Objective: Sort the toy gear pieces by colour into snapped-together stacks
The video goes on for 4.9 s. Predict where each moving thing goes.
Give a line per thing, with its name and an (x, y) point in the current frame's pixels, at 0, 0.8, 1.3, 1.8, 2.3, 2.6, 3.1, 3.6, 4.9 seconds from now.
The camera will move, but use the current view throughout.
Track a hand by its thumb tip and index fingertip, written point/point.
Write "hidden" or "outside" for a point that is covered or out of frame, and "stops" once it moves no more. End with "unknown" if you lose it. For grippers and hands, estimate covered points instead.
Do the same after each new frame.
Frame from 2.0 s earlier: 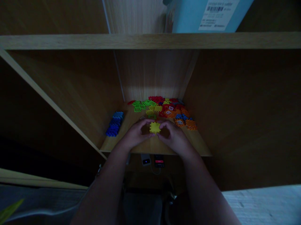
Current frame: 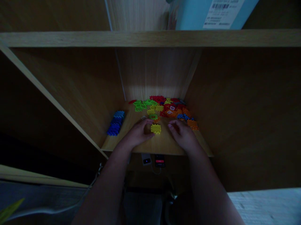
left hand: (154, 134)/(154, 123) (152, 134)/(152, 123) (151, 134)/(153, 124) (151, 134)/(152, 124) (151, 133)/(151, 125) (150, 133)/(150, 131) (149, 133)/(150, 131) (149, 133)/(150, 130) (146, 121)/(148, 122)
right hand: (169, 125)/(168, 125) (157, 134)/(158, 123) (158, 134)/(157, 123) (157, 134)/(157, 123) (158, 134)/(158, 123) (158, 134)/(157, 123) (158, 134)/(157, 123) (157, 134)/(157, 123) (159, 112)/(159, 111)

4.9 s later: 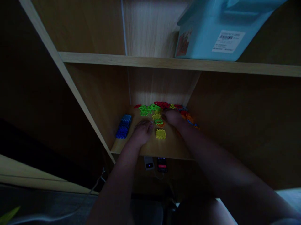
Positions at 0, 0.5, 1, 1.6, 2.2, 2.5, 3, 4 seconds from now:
yellow gear piece: hidden hidden hidden (154, 118) (159, 130) (161, 128) (162, 130) (161, 132)
yellow gear piece: (157, 117) (157, 117) (155, 117) (151, 117) (152, 125) (152, 124) (148, 128) (154, 130)
left hand: (152, 126)/(154, 126) (153, 127)/(153, 127) (153, 128)/(154, 127) (149, 115)/(149, 114) (160, 125)/(160, 123) (159, 123)/(158, 121) (146, 123)/(147, 120) (156, 137)/(160, 127)

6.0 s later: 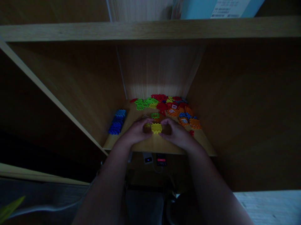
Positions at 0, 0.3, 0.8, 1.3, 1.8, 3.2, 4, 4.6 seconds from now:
yellow gear piece: (148, 126) (148, 126) (148, 126) (148, 126) (147, 121) (153, 127) (158, 125) (157, 126)
left hand: (152, 133)/(156, 123) (151, 131)/(155, 122) (154, 134)/(157, 122) (156, 133)/(157, 122) (148, 124)/(145, 121) (155, 123)/(153, 121) (155, 133)/(153, 121) (157, 135)/(156, 122)
right hand: (161, 133)/(161, 125) (161, 133)/(161, 125) (160, 133)/(160, 125) (160, 134)/(159, 124) (159, 135)/(159, 124) (156, 133)/(155, 127) (161, 130)/(161, 122) (160, 131)/(161, 123)

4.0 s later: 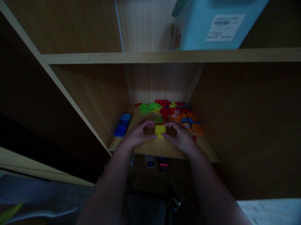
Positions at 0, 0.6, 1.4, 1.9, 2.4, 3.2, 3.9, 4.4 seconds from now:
yellow gear piece: (173, 103) (173, 103) (173, 103) (173, 103) (173, 103) (157, 123) (162, 125) (160, 130)
left hand: (157, 137)/(156, 125) (160, 139)/(158, 126) (160, 138)/(159, 126) (159, 132)/(157, 124) (157, 129)/(156, 124) (157, 121)/(155, 121) (158, 128)/(155, 119) (160, 138)/(158, 124)
right hand: (163, 134)/(164, 126) (162, 135)/(163, 127) (162, 135)/(163, 127) (170, 121)/(169, 118) (173, 111)/(170, 106) (159, 132)/(157, 131) (164, 131)/(168, 126) (163, 134)/(166, 128)

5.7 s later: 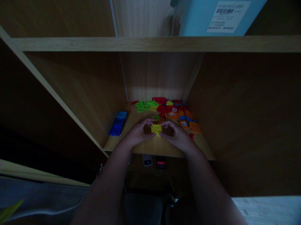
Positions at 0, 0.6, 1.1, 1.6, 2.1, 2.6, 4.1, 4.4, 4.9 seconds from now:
yellow gear piece: (169, 103) (169, 103) (169, 103) (171, 97) (152, 121) (155, 121) (157, 127) stops
left hand: (157, 136)/(156, 122) (157, 134)/(155, 122) (148, 124)/(149, 120) (147, 123)/(149, 120) (152, 120)/(151, 122) (152, 122)/(151, 118) (157, 134)/(155, 121) stops
right hand: (160, 133)/(161, 126) (166, 125)/(165, 123) (162, 107)/(164, 107) (170, 100)/(168, 98) (154, 129)/(149, 122) (158, 129)/(156, 124) (159, 133)/(160, 125) stops

